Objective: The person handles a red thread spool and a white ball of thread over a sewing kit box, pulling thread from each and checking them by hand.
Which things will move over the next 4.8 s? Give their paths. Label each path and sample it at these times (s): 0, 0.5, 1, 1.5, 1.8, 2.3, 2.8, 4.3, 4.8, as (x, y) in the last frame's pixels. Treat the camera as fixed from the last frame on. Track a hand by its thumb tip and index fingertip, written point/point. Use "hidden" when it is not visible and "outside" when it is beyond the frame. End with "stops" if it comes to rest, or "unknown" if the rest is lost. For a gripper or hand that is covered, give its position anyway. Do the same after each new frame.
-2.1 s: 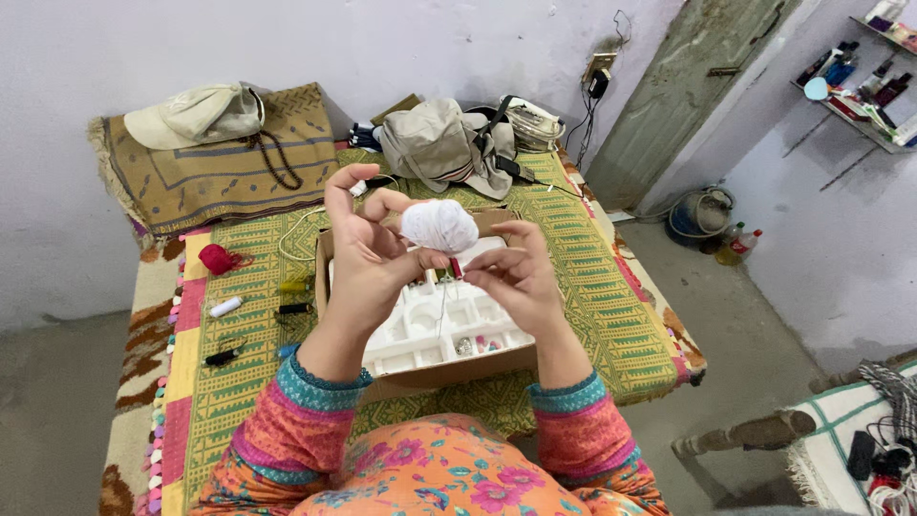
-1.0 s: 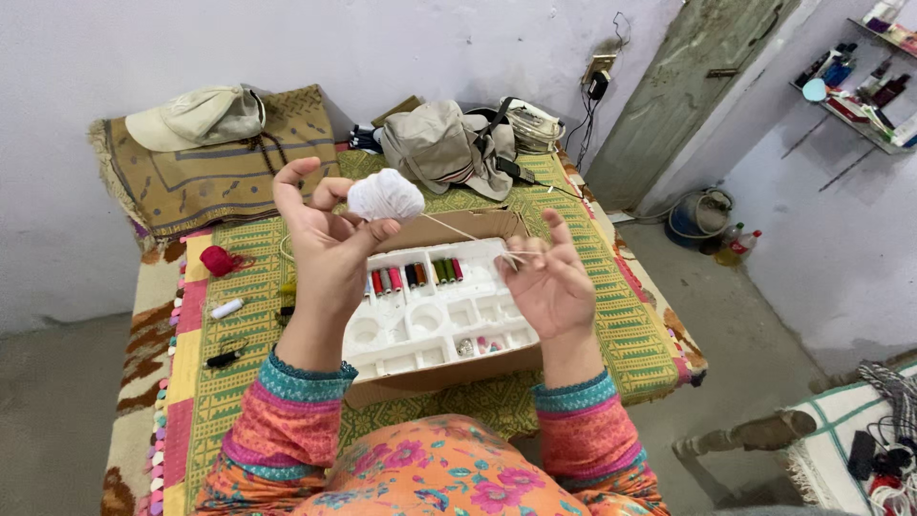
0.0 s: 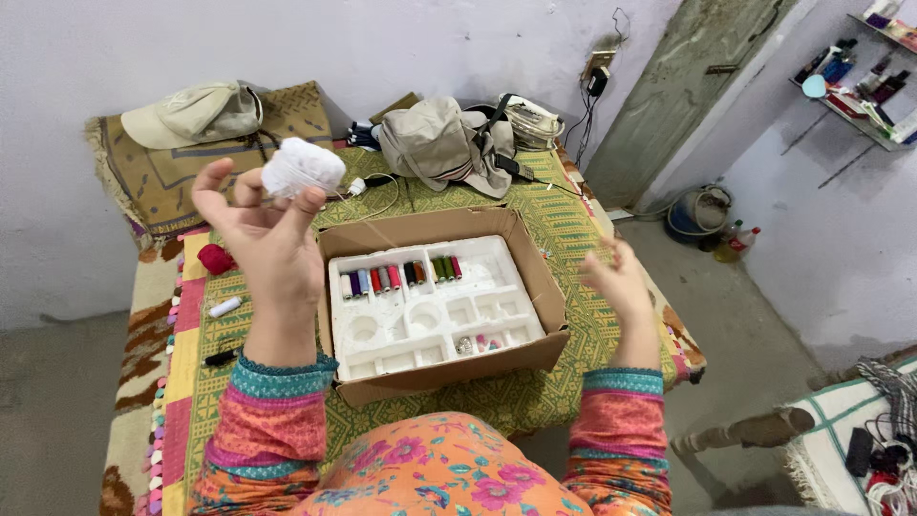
white ball of thread: (304, 169) (438, 222) (425, 222) (481, 269) (511, 290) (479, 232) (535, 261) (472, 253) (502, 297)
left hand: (310, 189)/(228, 161) (438, 250)/(382, 181) (436, 248)/(366, 187) (485, 296)/(446, 214) (504, 319)/(470, 222) (490, 255)/(413, 199) (530, 282)/(479, 221) (481, 273)/(419, 206) (489, 317)/(464, 239)
right hand: (584, 252)/(599, 234) (450, 272)/(485, 194) (465, 267)/(479, 244) (517, 261)/(528, 258) (528, 245)/(596, 202) (491, 284)/(531, 227) (559, 281)/(586, 270) (500, 286)/(541, 256) (530, 267)/(585, 222)

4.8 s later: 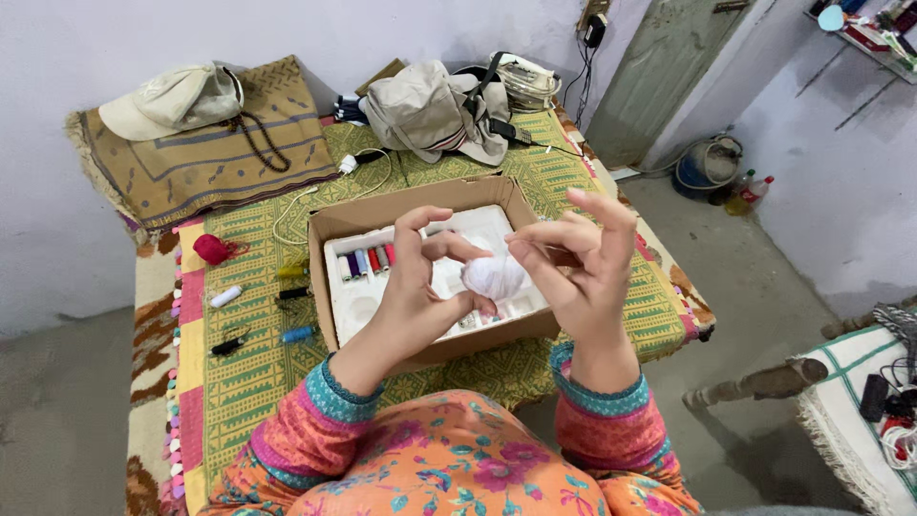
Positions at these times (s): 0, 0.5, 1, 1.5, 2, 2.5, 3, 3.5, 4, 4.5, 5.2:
white ball of thread: (494, 277) (468, 266) (424, 218) (437, 222) (453, 228) (473, 245) (461, 229) (487, 236) hidden hidden (474, 252)
left hand: (484, 298)/(450, 218) (465, 294)/(410, 196) (424, 242)/(366, 192) (450, 245)/(372, 194) (460, 259)/(404, 190) (475, 270)/(437, 193) (467, 251)/(425, 208) (406, 226)/(366, 211) (389, 227)/(351, 215) (371, 227)/(332, 218) (351, 241)/(310, 231)
right hand: (521, 243)/(576, 193) (498, 241)/(517, 179) (461, 257)/(477, 203) (466, 259)/(463, 244) (476, 250)/(476, 245) (486, 221)/(503, 176) (468, 233)/(481, 191) (481, 239)/(499, 206) (494, 243)/(502, 211) (503, 249)/(488, 216) (474, 265)/(474, 217)

